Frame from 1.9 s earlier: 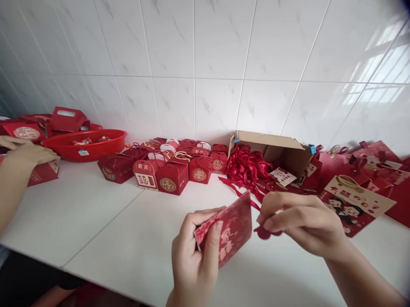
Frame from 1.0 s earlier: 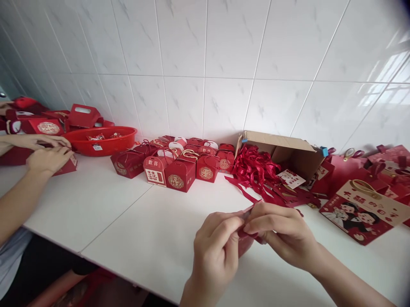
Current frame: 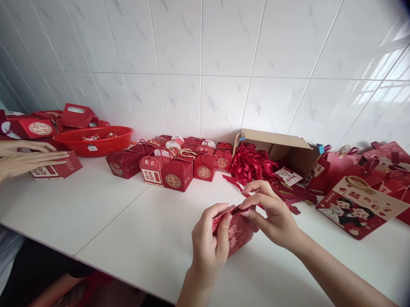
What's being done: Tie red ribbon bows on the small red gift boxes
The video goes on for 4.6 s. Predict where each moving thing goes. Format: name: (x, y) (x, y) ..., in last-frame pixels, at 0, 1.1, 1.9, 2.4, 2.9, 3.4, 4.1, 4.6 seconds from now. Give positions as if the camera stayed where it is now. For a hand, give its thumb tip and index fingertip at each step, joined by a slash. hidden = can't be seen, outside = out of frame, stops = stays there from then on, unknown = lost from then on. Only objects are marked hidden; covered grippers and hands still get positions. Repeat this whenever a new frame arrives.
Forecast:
red patterned gift bag: (236, 232) (241, 234) (250, 224) (244, 228) (248, 229) (253, 239) (243, 222) (244, 220)
dark red strap handle: (242, 211) (239, 212) (217, 208) (228, 247) (233, 245) (237, 249) (251, 276) (254, 279)
left hand: (225, 217)/(227, 206) (229, 220)/(223, 207) (209, 213)/(208, 217) (222, 233)/(234, 227) (231, 230)/(241, 220) (240, 235)/(254, 225) (255, 263)/(256, 258) (261, 264)/(263, 266)
right hand: (244, 210)/(240, 211) (241, 211)/(246, 204) (247, 207)/(257, 206) (254, 247)/(260, 246) (257, 249)/(262, 248) (256, 244)/(263, 239) (264, 252)/(269, 248) (271, 258)/(274, 257)

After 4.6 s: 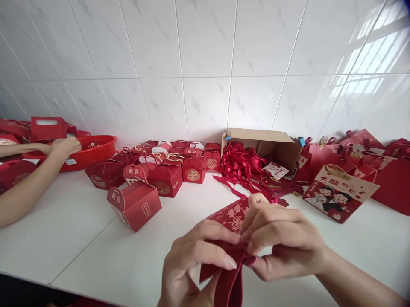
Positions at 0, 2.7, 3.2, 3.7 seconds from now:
red patterned gift bag: (229, 222) outside stops
gift bag with cartoon couple: (338, 195) hidden (409, 180) (381, 199)
small red gift box with rounded flaps: (136, 205) (136, 205) (136, 205) (144, 199)
left hand: (237, 268)/(238, 271) (216, 212)/(209, 194) (220, 211)/(207, 190) (153, 204)/(125, 200)

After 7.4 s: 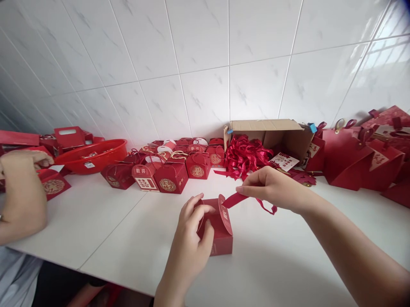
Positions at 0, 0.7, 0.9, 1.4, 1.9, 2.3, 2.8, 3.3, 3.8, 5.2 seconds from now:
small red gift box with rounded flaps: (216, 228) (218, 229) (222, 232) (223, 235) (219, 233) (228, 232) (231, 235) (231, 235) (234, 238) (236, 236)
red satin ribbon: (253, 197) (252, 199) (249, 202) (242, 225) (274, 187) (268, 214) (239, 227) (237, 230) (231, 228) (228, 208)
left hand: (206, 220)/(216, 215) (207, 221)/(217, 215) (212, 221)/(216, 199) (210, 215)/(217, 207) (203, 218)/(199, 207) (204, 212)/(203, 207) (202, 211)/(205, 204) (201, 212)/(203, 204) (205, 209)/(210, 219) (189, 203)/(197, 213)
right hand: (239, 191)/(261, 200) (236, 195)/(261, 200) (232, 200)/(252, 208) (224, 206)/(221, 200) (304, 159)/(299, 162) (249, 191)/(252, 201) (227, 215)/(234, 229) (227, 219)/(237, 234) (226, 218)/(232, 231) (263, 214)/(257, 207)

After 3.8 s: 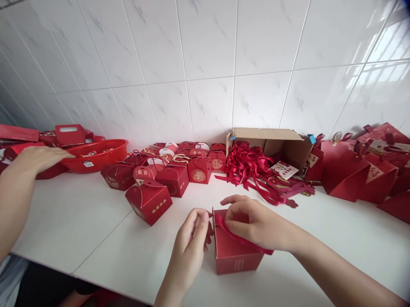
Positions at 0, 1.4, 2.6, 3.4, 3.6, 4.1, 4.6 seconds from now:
small red gift box with rounded flaps: (237, 245) (238, 243) (238, 243) (237, 242) (240, 245) (243, 253) (250, 274)
red satin ribbon: (236, 234) (233, 214) (239, 219) (238, 222) (243, 217) stops
left hand: (211, 213)/(214, 224) (195, 207)/(202, 218) (201, 226)/(195, 232) (207, 234)/(199, 235) (195, 246)/(188, 242) (217, 267)/(223, 248) (179, 223)/(182, 211)
right hand: (232, 223)/(237, 237) (268, 221)/(260, 214) (272, 215)/(288, 229) (263, 225)/(274, 241) (287, 213)/(283, 215) (271, 244)/(252, 236) (288, 216)/(289, 218)

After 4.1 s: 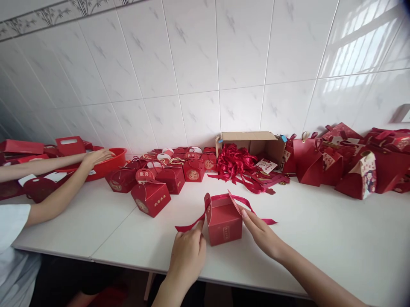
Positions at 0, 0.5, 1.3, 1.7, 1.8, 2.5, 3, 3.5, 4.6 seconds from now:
red satin ribbon: (224, 197) (223, 198) (221, 200) (220, 201) (220, 201) (218, 201) (218, 202) (219, 174) (220, 182)
left hand: (207, 235)/(211, 222) (177, 205)/(179, 197) (175, 171)/(170, 173) (174, 163)/(174, 164) (178, 161)/(176, 158) (197, 151)/(198, 149) (198, 148)/(201, 147) (220, 147)/(216, 164) (181, 177)/(188, 163)
right hand: (242, 212)/(232, 211) (257, 195)/(258, 197) (255, 162)/(255, 161) (249, 153)/(248, 158) (246, 150)/(245, 153) (240, 142)/(239, 148) (240, 138)/(234, 143) (222, 151)/(222, 156) (261, 170)/(260, 177)

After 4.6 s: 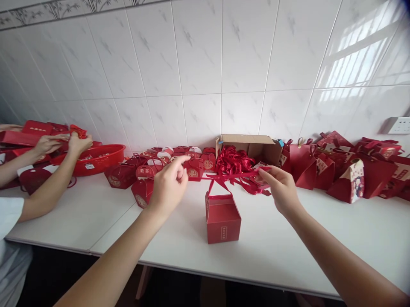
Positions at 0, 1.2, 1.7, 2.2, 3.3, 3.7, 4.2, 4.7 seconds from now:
red satin ribbon: (221, 179) (222, 204) (221, 204) (226, 204) (226, 197) (225, 198) (219, 198) (221, 198)
left hand: (185, 173)/(192, 160) (220, 208)/(212, 196) (221, 209)/(216, 208) (219, 210)/(207, 202) (216, 196)/(214, 187) (213, 201)/(206, 213) (211, 194)/(215, 197) (219, 187)/(217, 187)
right hand: (260, 170)/(258, 177) (231, 205)/(227, 196) (231, 199)/(244, 211) (240, 195)/(243, 209) (225, 194)/(225, 201) (226, 194)/(226, 202) (223, 200)/(223, 204) (220, 200)/(223, 211)

